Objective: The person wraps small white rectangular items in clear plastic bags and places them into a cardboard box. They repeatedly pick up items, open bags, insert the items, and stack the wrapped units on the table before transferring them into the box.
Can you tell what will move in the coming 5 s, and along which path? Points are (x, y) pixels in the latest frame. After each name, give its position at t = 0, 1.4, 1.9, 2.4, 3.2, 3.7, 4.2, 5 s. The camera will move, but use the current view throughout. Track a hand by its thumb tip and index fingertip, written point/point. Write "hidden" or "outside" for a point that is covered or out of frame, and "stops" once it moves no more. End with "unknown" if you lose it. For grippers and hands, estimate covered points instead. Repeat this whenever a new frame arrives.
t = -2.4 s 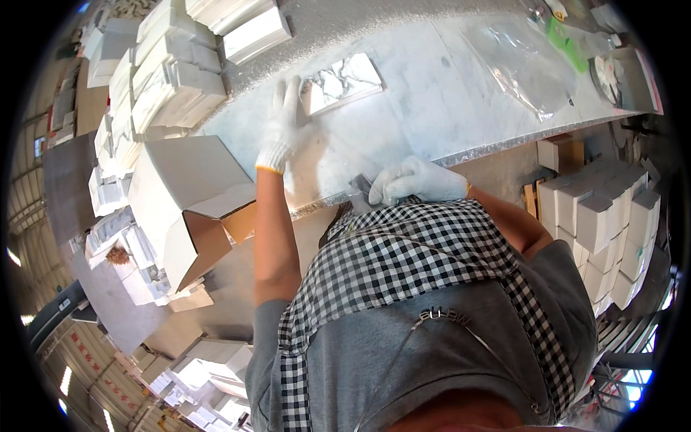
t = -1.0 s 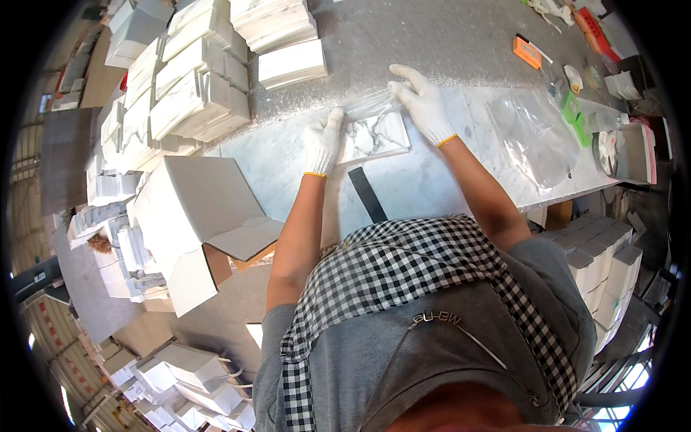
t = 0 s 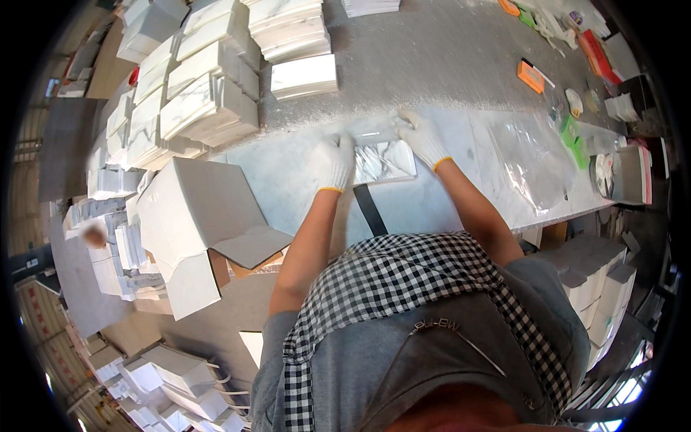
clear plastic wrapping film: (378, 136) (366, 170) (372, 147) (379, 124) (401, 202) (392, 189) (377, 172) (376, 170)
white marble tile: (303, 73) (371, 139) (369, 165) (377, 163) stops
white marble tile with gray vein: hidden (304, 77) (304, 77) (304, 77) (304, 77) (304, 77) (303, 77) (343, 114)
left hand: (347, 135)/(346, 146) (348, 131)/(348, 132) (349, 134)/(349, 138) (359, 94)/(360, 101) (380, 238)/(387, 232) (386, 231)/(388, 234) (390, 229)/(391, 231) (392, 228)/(393, 229)
right hand: (399, 127)/(400, 111) (388, 165)/(378, 116) (383, 190)/(368, 145) (400, 123)/(406, 119) (439, 205)/(429, 202) (423, 235)/(419, 230) (323, 88)/(316, 59) (363, 134)/(349, 92)

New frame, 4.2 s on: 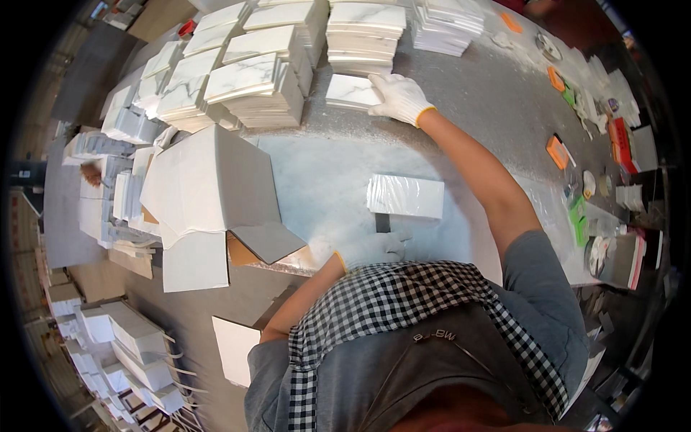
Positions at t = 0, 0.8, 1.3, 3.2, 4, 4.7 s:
clear plastic wrapping film: (397, 203) (398, 200) (398, 219) (407, 166) (400, 186) (376, 182)
white marble tile with gray vein: (356, 91) (387, 140) (401, 189) (406, 195) stops
white marble tile with faint veins: hidden (356, 96) (356, 96) (356, 96) (363, 93) (418, 184)
left hand: (396, 260)/(396, 261) (398, 259)/(398, 260) (397, 255)/(392, 261) (387, 136)/(386, 146) (391, 144)/(386, 147) (387, 138)/(384, 143)
right hand: (371, 108)/(372, 78) (399, 164)/(397, 121) (413, 214)/(408, 173) (428, 126)/(433, 123) (365, 116)/(370, 86) (422, 209)/(425, 162)

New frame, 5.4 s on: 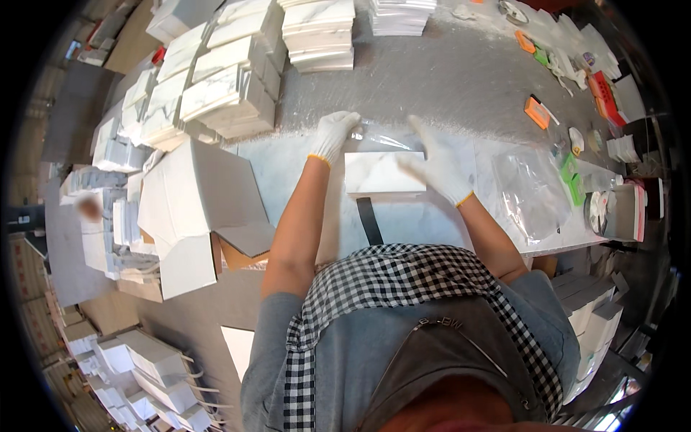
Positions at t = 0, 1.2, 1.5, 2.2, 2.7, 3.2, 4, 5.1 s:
clear plastic wrapping film: (383, 137) (394, 170) (393, 172) (396, 167) (403, 168) (399, 168) (381, 163) (382, 167)
white marble tile with faint veins: (384, 172) (395, 168) (392, 172) (395, 166) (400, 167) (394, 170) (381, 170) (382, 171)
left hand: (356, 116)/(360, 122) (367, 181)/(361, 158) (367, 184)/(375, 150) (376, 182)/(380, 151) (381, 185)/(387, 154) (383, 195)/(390, 155) (363, 162)/(342, 139) (366, 165)/(361, 156)
right hand: (396, 164)/(410, 120) (417, 198)/(410, 182) (415, 203)/(404, 192) (421, 192)/(411, 186) (423, 192)/(422, 180) (437, 182)/(436, 172) (401, 161)/(412, 139) (402, 161)/(416, 136)

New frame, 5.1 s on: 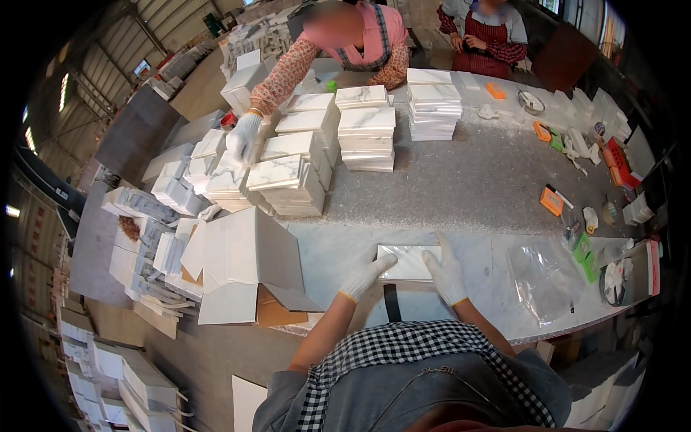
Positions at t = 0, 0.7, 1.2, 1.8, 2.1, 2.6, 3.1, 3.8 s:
right hand: (426, 255)/(440, 233) (426, 255)/(440, 232) (426, 255)/(441, 233) (426, 254)/(440, 232) (425, 256)/(440, 235) (426, 258)/(440, 239) (425, 252)/(440, 229) (444, 246)/(453, 234)

